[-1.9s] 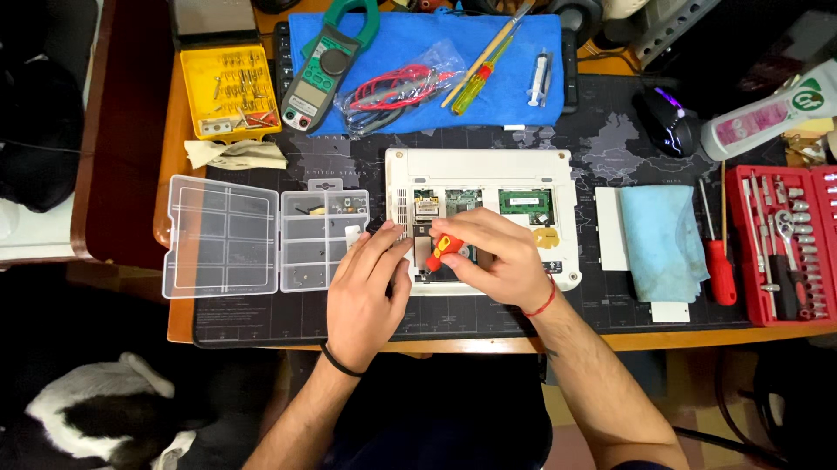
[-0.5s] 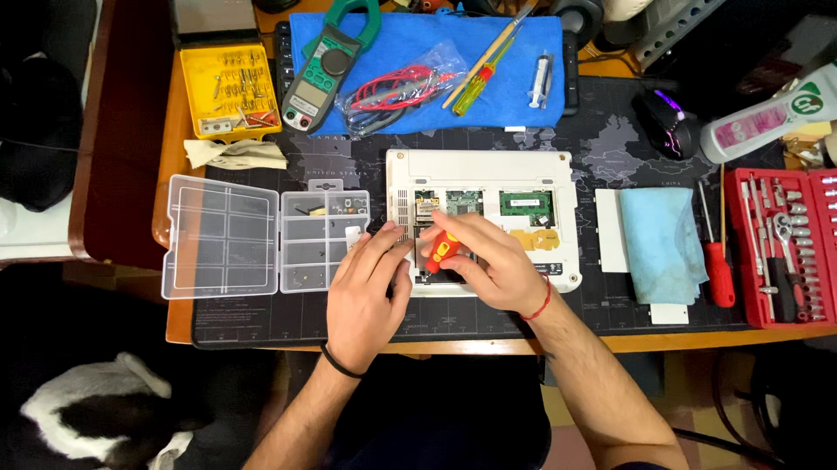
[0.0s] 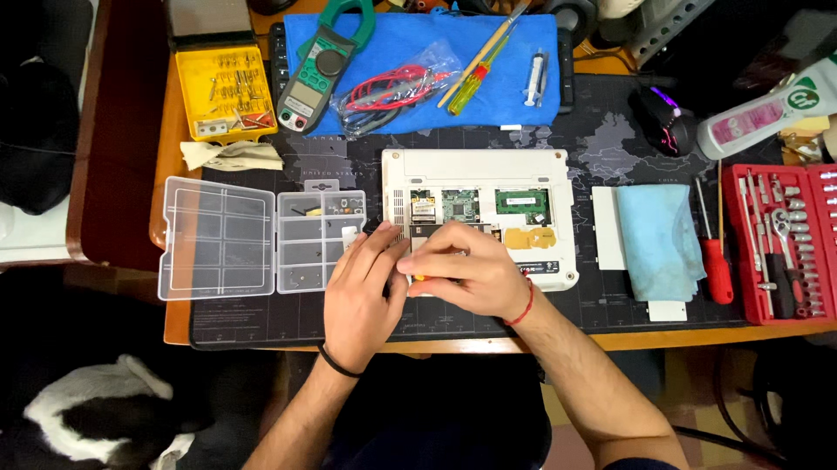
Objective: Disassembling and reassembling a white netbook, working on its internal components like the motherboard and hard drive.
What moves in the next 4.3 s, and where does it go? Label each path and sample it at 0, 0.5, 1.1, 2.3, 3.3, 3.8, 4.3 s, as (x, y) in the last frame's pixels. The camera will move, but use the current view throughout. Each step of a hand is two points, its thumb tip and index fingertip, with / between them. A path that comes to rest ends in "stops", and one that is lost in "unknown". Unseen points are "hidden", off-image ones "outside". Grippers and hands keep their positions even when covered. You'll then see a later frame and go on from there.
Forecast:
red and yellow bit screwdriver: (421, 274) (428, 277) (427, 272) (430, 265) (505, 243) (517, 275) (512, 290)
left hand: (402, 262)/(407, 241) (401, 261)/(407, 242) (403, 259)/(407, 240) (403, 259)/(407, 244) (404, 263)/(415, 249) (455, 278)/(459, 265) (472, 292)/(475, 287)
right hand: (404, 288)/(400, 267) (425, 281)/(408, 275) (423, 276)/(414, 268) (428, 275)/(417, 272) (502, 254)/(536, 245) (516, 281)/(539, 277) (499, 294)/(511, 279)

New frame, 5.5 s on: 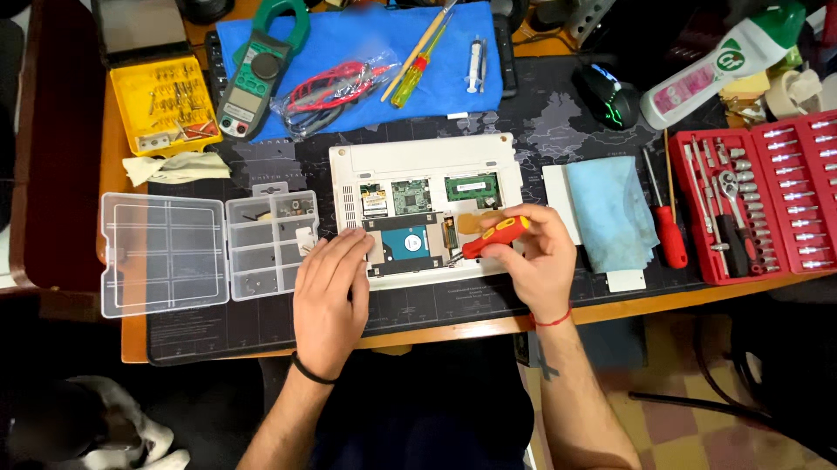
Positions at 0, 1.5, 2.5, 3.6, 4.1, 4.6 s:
red and yellow bit screwdriver: (492, 238) (463, 248) (445, 247) (456, 257) (438, 251) (492, 185)
right hand: (479, 250)/(510, 214) (461, 252)/(457, 225) (435, 255)/(432, 239) (430, 265)/(429, 247) (435, 263)/(417, 227) (491, 202)/(510, 178)

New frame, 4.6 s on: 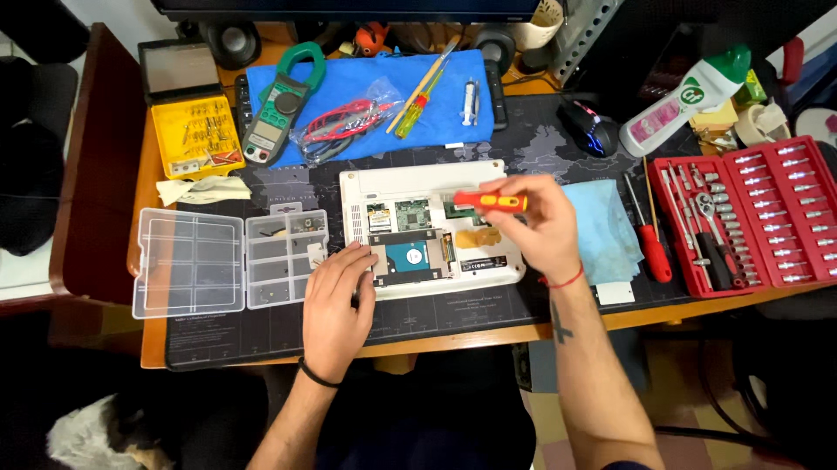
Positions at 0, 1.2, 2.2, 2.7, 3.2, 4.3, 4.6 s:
red and yellow bit screwdriver: (484, 201) (524, 161) (493, 159) (497, 173) (509, 179) (483, 200) (484, 199)
left hand: (371, 274)/(376, 258) (365, 269)/(378, 253) (371, 196)/(388, 183) (437, 218)/(432, 164) (440, 229)/(433, 164) (443, 225)/(429, 173) (442, 227)/(429, 173)
right hand: (483, 216)/(499, 195) (526, 176)/(536, 150) (476, 165)/(478, 155) (487, 175)/(481, 172) (498, 177)/(494, 177) (467, 202)/(467, 200) (467, 201)/(466, 199)

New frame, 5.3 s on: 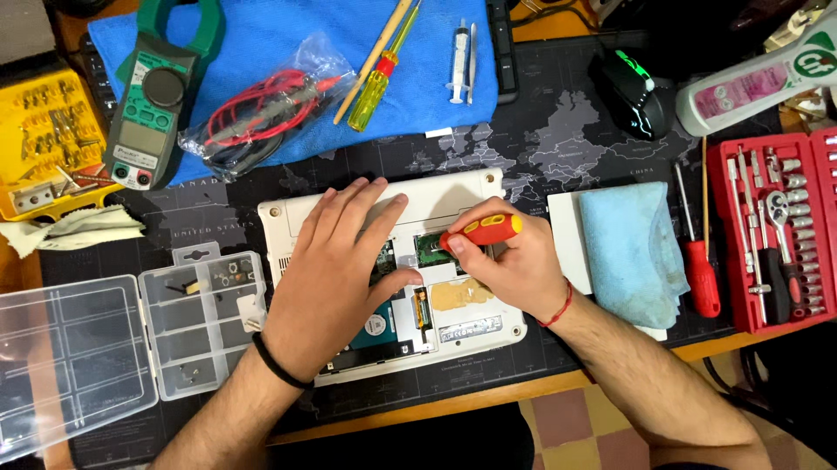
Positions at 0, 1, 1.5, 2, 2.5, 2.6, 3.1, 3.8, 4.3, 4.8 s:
red and yellow bit screwdriver: (477, 234) (529, 197) (513, 199) (499, 199) (501, 197) (499, 197) (501, 194) (497, 194) (551, 175) (556, 185)
left hand: (423, 278)/(403, 202) (419, 282)/(403, 203) (420, 281)/(405, 202) (420, 281)/(405, 202) (422, 281)/(406, 203) (422, 281)/(406, 203) (422, 281)/(403, 204) (422, 281)/(406, 203) (420, 275)/(410, 213) (415, 255)/(406, 223)
right hand: (452, 238)/(451, 235) (507, 208)/(496, 194) (487, 221)/(484, 215) (481, 224)/(478, 216) (482, 221)/(477, 215) (481, 221)/(478, 215) (483, 220)/(478, 214) (479, 218)/(478, 216) (515, 194)/(502, 198) (517, 193)/(508, 171)

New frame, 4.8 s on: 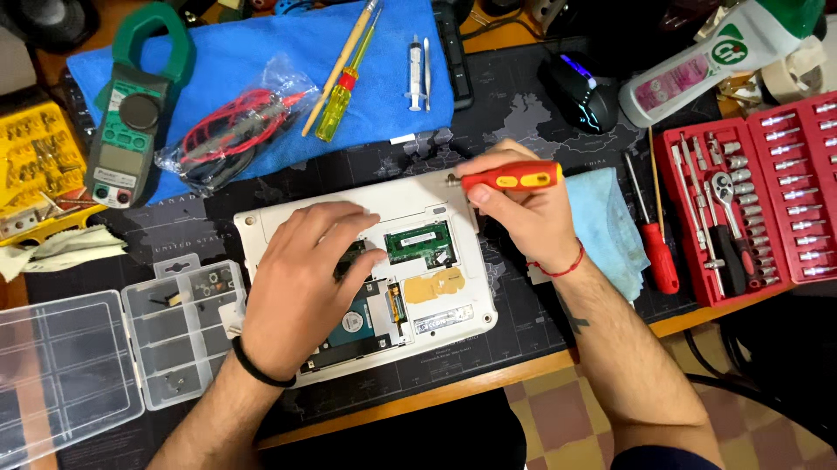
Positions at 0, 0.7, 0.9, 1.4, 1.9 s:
red and yellow bit screwdriver: (505, 176) (488, 173) (470, 176) (422, 195) (423, 199)
left hand: (383, 251)/(372, 221) (350, 220)/(349, 202) (350, 221)/(354, 218) (346, 238)/(351, 232) (363, 252)/(370, 249)
right hand: (472, 187)/(463, 168) (477, 179)/(470, 148) (461, 188)/(471, 162) (423, 206)/(425, 178) (439, 239)/(449, 238)

